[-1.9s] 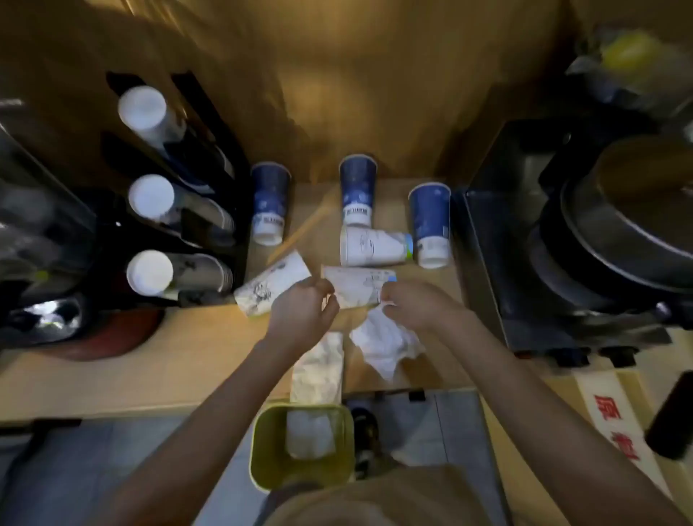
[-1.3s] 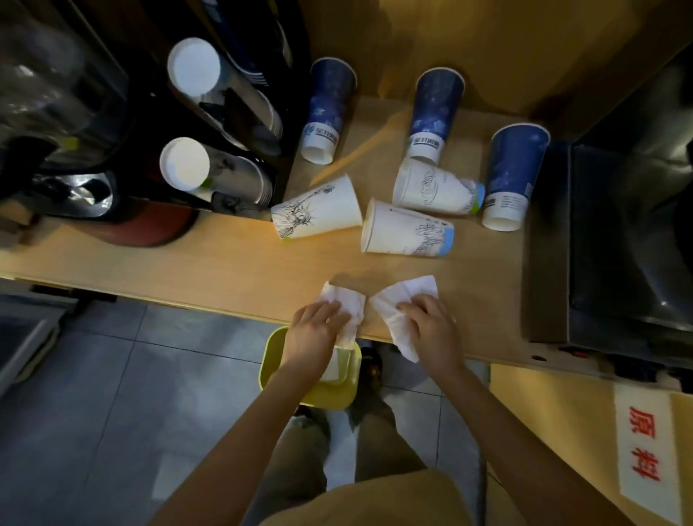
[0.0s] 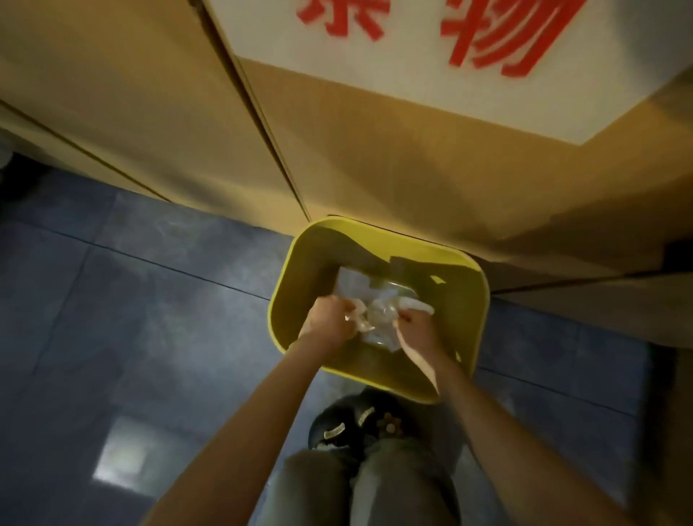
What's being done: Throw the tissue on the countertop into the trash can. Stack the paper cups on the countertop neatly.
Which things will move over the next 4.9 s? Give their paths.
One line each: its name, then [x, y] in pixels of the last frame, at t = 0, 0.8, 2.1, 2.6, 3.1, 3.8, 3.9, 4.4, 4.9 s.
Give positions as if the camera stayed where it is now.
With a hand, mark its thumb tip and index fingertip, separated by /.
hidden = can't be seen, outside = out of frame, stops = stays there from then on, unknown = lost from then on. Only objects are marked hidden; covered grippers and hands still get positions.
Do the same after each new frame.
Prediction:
folded white tissue: [360, 316] [361, 302] stops
left hand: [352, 322]/[353, 307] [404, 242]/[377, 263] unknown
right hand: [399, 319]/[393, 319] [461, 221]/[447, 250] unknown

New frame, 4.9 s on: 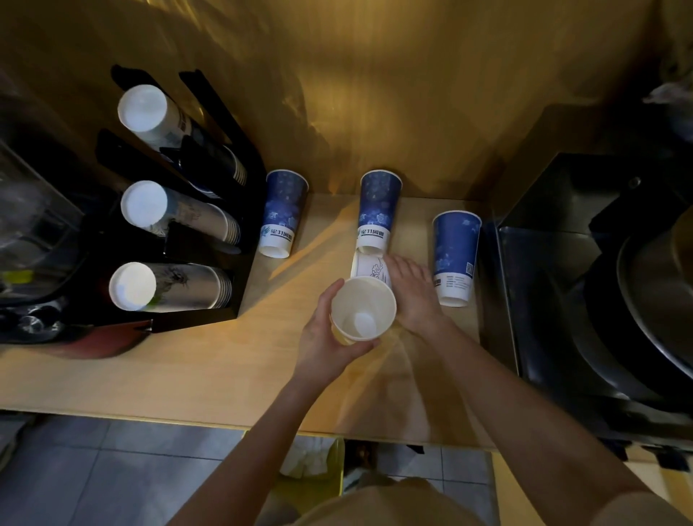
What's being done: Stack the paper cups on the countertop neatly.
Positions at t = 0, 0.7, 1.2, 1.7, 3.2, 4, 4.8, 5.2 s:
white printed paper cup: [363, 309] [362, 311] [342, 317] [345, 327] hidden hidden hidden hidden
white printed paper cup: [356, 338] [358, 337] [348, 336] [349, 339] [466, 340] [453, 314] stops
white printed paper cup: [375, 270] [393, 230] [380, 289] [364, 302] [472, 314] stops
left hand: [380, 343]/[343, 280] [381, 344]/[345, 282] [378, 341]/[339, 283] [379, 343]/[345, 289] [479, 356]/[454, 280] [353, 236]/[340, 201] [300, 227]/[273, 191] [305, 227]/[258, 201]
right hand: [381, 296]/[386, 251] [386, 244]/[415, 208] [353, 329]/[392, 268] [346, 335]/[389, 263] [458, 343]/[489, 290] [422, 215]/[434, 198] [354, 224]/[393, 190] [354, 222]/[390, 196]

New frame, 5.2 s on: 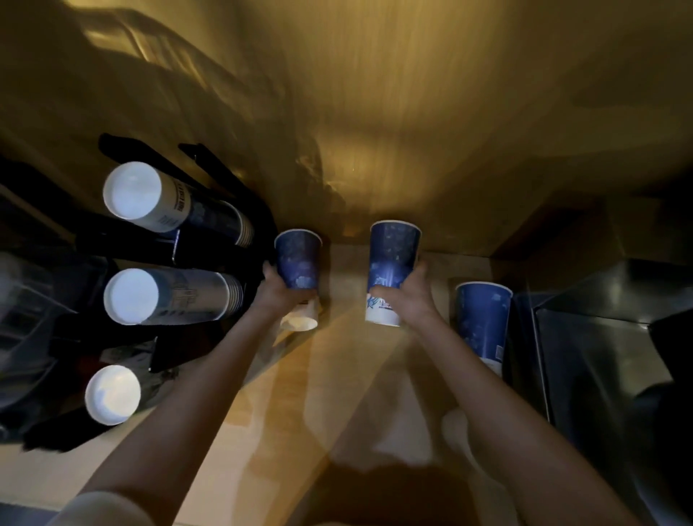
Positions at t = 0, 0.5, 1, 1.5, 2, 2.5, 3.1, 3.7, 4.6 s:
blue paper cup: [299, 273] [295, 249] [360, 277] [373, 311] [369, 315] [372, 317] [371, 317] [364, 345] [362, 327]
blue paper cup: [390, 270] [372, 310] [372, 333] [368, 338] [363, 353] [367, 355] [368, 356] [367, 360] [354, 353]
blue paper cup: [483, 324] [483, 324] [483, 324] [483, 324] [483, 324] [479, 329] [464, 299] [370, 275] [365, 298]
left hand: [315, 294]/[264, 259] [321, 299]/[284, 251] [380, 346]/[334, 271] [382, 364]/[343, 278] [378, 363]/[352, 282] [375, 358]/[354, 284] [378, 364]/[355, 287] [388, 371]/[358, 299] [367, 360]/[352, 281]
right hand: [371, 292]/[411, 259] [349, 354]/[386, 306] [352, 351]/[365, 326] [382, 324]/[372, 318] [372, 339]/[380, 322] [469, 306]/[498, 309] [447, 302]/[474, 289] [353, 315]/[397, 255] [399, 268]/[393, 291]

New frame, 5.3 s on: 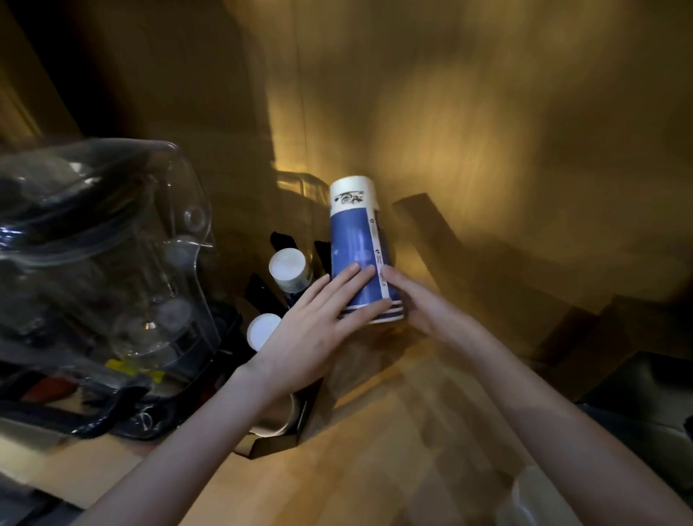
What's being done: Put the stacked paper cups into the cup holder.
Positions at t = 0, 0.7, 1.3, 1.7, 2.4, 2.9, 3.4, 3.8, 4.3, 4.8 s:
white printed paper cup: [531, 501] [531, 501] [531, 501] [531, 501] [531, 501] outside [520, 469] [389, 382] [257, 370] [191, 388]
white printed paper cup: [554, 511] [554, 511] [554, 511] [554, 511] [554, 511] [550, 511] [516, 450] [400, 422] hidden hidden
blue paper cup: [361, 247] [279, 230] [286, 266] [288, 262] [290, 273] stops
left hand: [341, 333]/[384, 294] [292, 219]/[247, 170] [303, 266]/[273, 236] [300, 267]/[268, 236] [490, 400]/[479, 349] [525, 501]/[492, 503] [474, 425]/[489, 501] [393, 402]/[396, 401] [265, 466]/[242, 360] [181, 426]/[179, 332]
right hand: [374, 271]/[361, 275] [278, 275]/[298, 230] [306, 261]/[300, 247] [300, 269]/[301, 245] [500, 403]/[506, 356] outside/[582, 524] [551, 479]/[552, 461] [432, 427]/[430, 410] [233, 438]/[282, 368] [194, 436]/[246, 386]

